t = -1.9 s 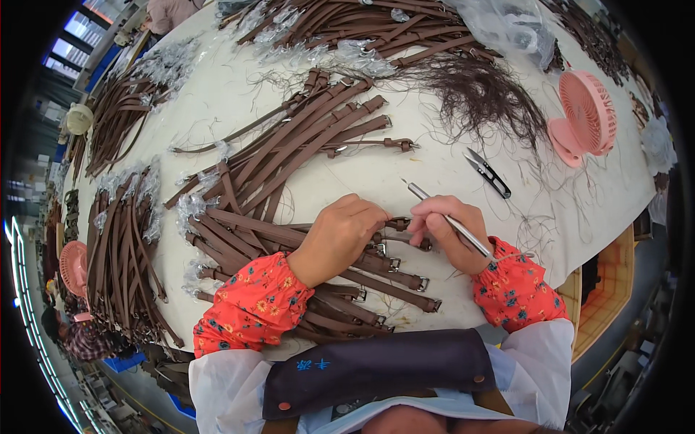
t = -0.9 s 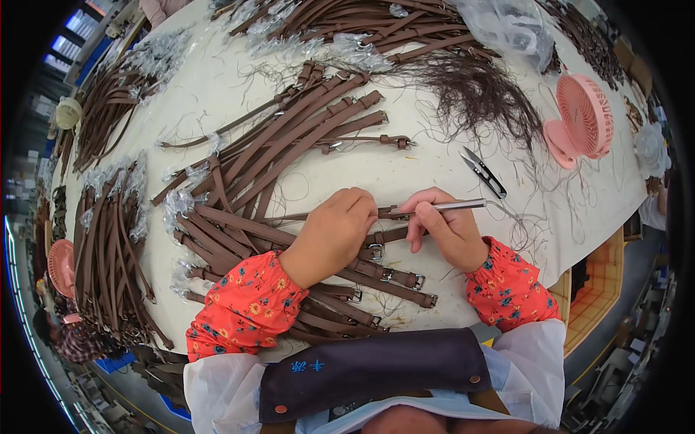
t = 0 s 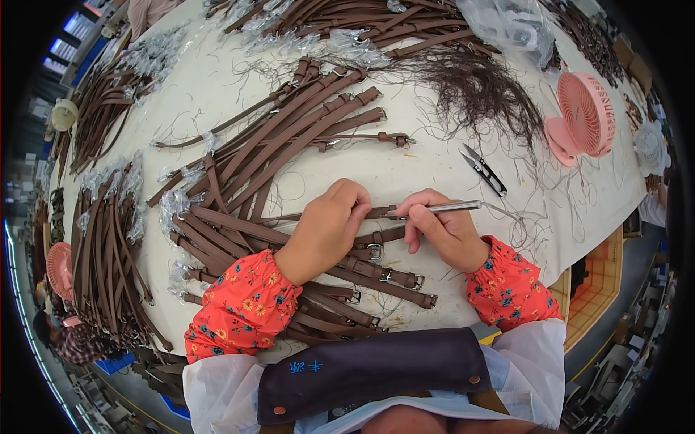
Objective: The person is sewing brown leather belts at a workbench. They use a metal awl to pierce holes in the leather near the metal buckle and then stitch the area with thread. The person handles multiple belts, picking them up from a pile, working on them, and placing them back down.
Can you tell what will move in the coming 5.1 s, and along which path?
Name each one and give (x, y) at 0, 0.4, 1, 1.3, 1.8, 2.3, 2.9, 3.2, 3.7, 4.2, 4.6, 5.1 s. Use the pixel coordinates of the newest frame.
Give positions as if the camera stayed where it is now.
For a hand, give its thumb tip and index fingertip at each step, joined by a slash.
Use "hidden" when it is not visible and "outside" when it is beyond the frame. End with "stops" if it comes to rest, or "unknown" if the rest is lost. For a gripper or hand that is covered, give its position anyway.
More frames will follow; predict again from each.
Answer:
silver pen-shaped awl with cord: (443, 207) (443, 207) (442, 207) (442, 208) (449, 204) (444, 208) (440, 210) (441, 209) (439, 210) (437, 207) (423, 236) (439, 221)
brown leather belt with buckle: (292, 217) (291, 217) (292, 217) (292, 217) (282, 208) (287, 220) (287, 219) (287, 219) (286, 219) (280, 225) (298, 236) (298, 236)
brown leather belt with buckle: (287, 153) (287, 153) (287, 153) (287, 153) (287, 153) (287, 153) (287, 153) (287, 153) (287, 153) (287, 153) (280, 152) (303, 168)
left hand: (364, 209)/(363, 204) (366, 212)/(370, 204) (366, 209)/(365, 206) (361, 204)/(362, 199) (358, 214)/(360, 205) (366, 219)/(364, 212) (364, 212)/(360, 208) (363, 209)/(359, 205) (363, 208)/(358, 203) (366, 231)/(365, 225) (308, 164)/(309, 144) (305, 177)/(304, 154)
right hand: (414, 211)/(400, 215) (415, 208)/(399, 211) (413, 210)/(397, 213) (415, 209)/(399, 212) (429, 203)/(410, 201) (418, 208)/(402, 209) (414, 213)/(397, 216) (414, 212)/(398, 214) (412, 211)/(396, 213) (416, 209)/(402, 201) (403, 241)/(388, 234) (417, 220)/(404, 208)

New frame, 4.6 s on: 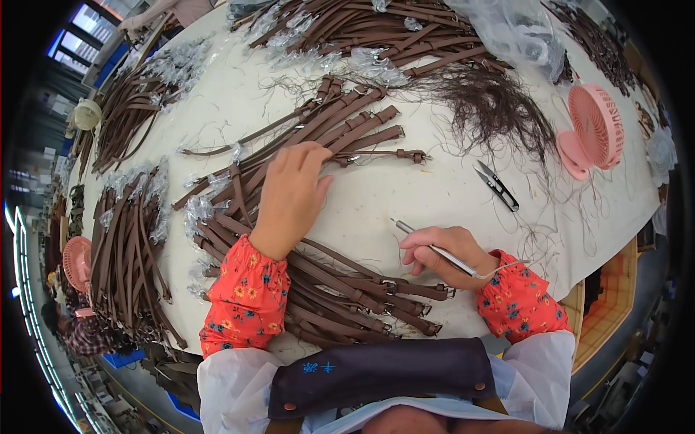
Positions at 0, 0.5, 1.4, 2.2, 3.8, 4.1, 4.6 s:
silver pen-shaped awl with cord: (437, 248) (452, 234) (437, 223) (439, 217) (470, 210) stops
brown leather belt with buckle: (304, 165) (325, 181) (321, 224) (309, 225) (317, 223) stops
left hand: (330, 177)/(331, 158) (327, 190)/(327, 168) (352, 222)/(360, 204) (397, 234)/(399, 210) (395, 221)/(392, 217) (396, 223)/(393, 219) (397, 234)/(394, 229)
right hand: (418, 253)/(403, 246) (431, 233)/(420, 221) (422, 227)/(415, 209) (426, 227)/(418, 205) (441, 210)/(429, 216) stops

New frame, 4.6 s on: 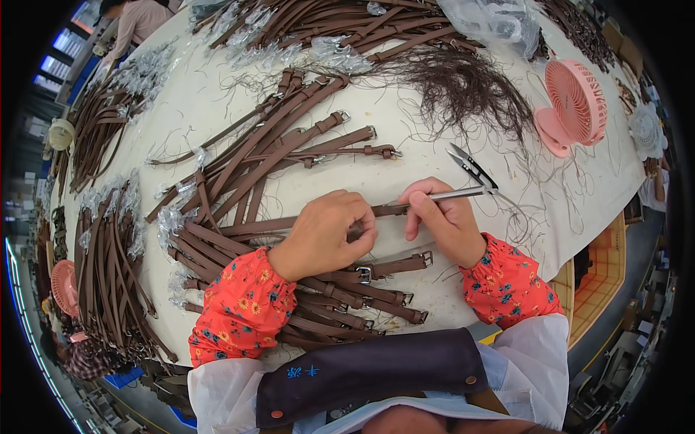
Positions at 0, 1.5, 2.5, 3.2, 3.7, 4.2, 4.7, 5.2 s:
silver pen-shaped awl with cord: (445, 195) (449, 190) (441, 199) (441, 197) (440, 198) (440, 199) (424, 223) (425, 232)
brown leather belt with buckle: (286, 222) (288, 227) (288, 226) (290, 224) (291, 224) (291, 224) (261, 238) (261, 238)
brown leather belt with buckle: (269, 164) (269, 164) (269, 164) (269, 164) (269, 164) (269, 164) (269, 164) (263, 179)
left hand: (370, 227)/(367, 221) (370, 219)/(367, 215) (370, 220)/(365, 214) (369, 214)/(369, 211) (369, 216)/(368, 212) (368, 212)/(368, 207) (354, 256)/(358, 248) (303, 168)/(305, 145)
right hand: (415, 196)/(402, 203) (421, 193)/(406, 210) (409, 204)/(401, 223) (412, 200)/(399, 212) (410, 201)/(398, 219) (411, 201)/(399, 214) (402, 223)/(387, 218) (400, 233)/(386, 227)

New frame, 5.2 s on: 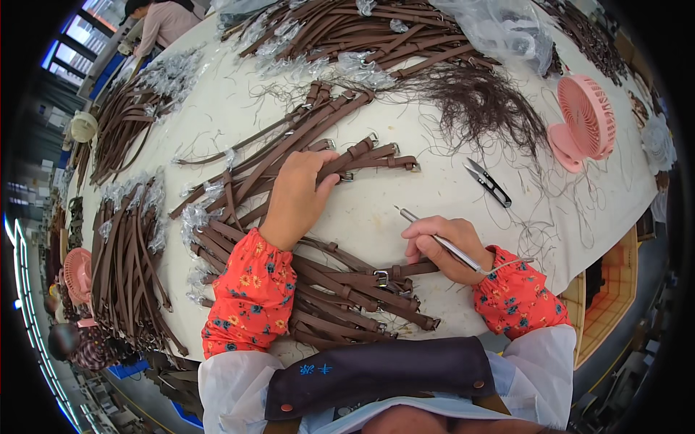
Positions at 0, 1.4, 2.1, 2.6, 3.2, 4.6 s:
silver pen-shaped awl with cord: (442, 241) (434, 219) (456, 211) (451, 212) (452, 211) (456, 208)
brown leather belt with buckle: (291, 184) (307, 228) stops
left hand: (328, 176)/(331, 155) (383, 231)/(383, 222) (383, 224)/(381, 219) (383, 224)/(381, 219) (381, 220)/(379, 216) (382, 223)/(381, 211)
right hand: (418, 241)/(405, 235) (419, 224)/(412, 205) (427, 215)/(416, 221) (422, 216)/(413, 222) (423, 215)/(414, 219) (431, 207)/(418, 210)

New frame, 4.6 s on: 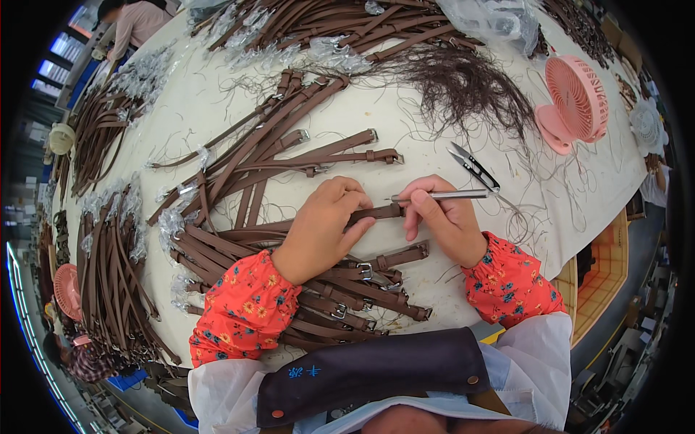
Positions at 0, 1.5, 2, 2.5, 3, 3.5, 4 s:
silver pen-shaped awl with cord: (443, 195) (436, 203) (438, 203) (437, 201) (435, 203) (437, 202) (422, 224)
brown leather belt with buckle: (285, 226) (288, 218) (287, 218) (289, 217) (290, 217) (281, 228) (271, 232)
left hand: (366, 214)/(363, 202) (362, 216)/(361, 211) (360, 209)/(359, 200) (361, 209)/(362, 204) (362, 209)/(361, 204) (365, 233)/(367, 226) (285, 176)/(285, 169)
right hand: (416, 196)/(403, 199) (406, 210)/(395, 215) (408, 209)/(395, 214) (408, 206)/(395, 210) (406, 208)/(393, 210) (412, 203)/(397, 200) (402, 228)/(386, 221)

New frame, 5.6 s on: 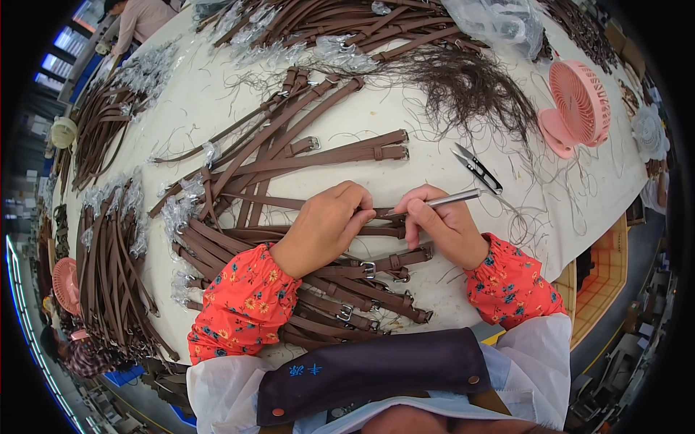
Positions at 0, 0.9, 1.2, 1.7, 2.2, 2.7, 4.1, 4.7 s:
right hand: (413, 204)/(399, 214) (413, 201)/(399, 210) (420, 196)/(404, 202) (425, 191)/(408, 194) (415, 204)/(401, 211) (410, 206)/(397, 216) unknown

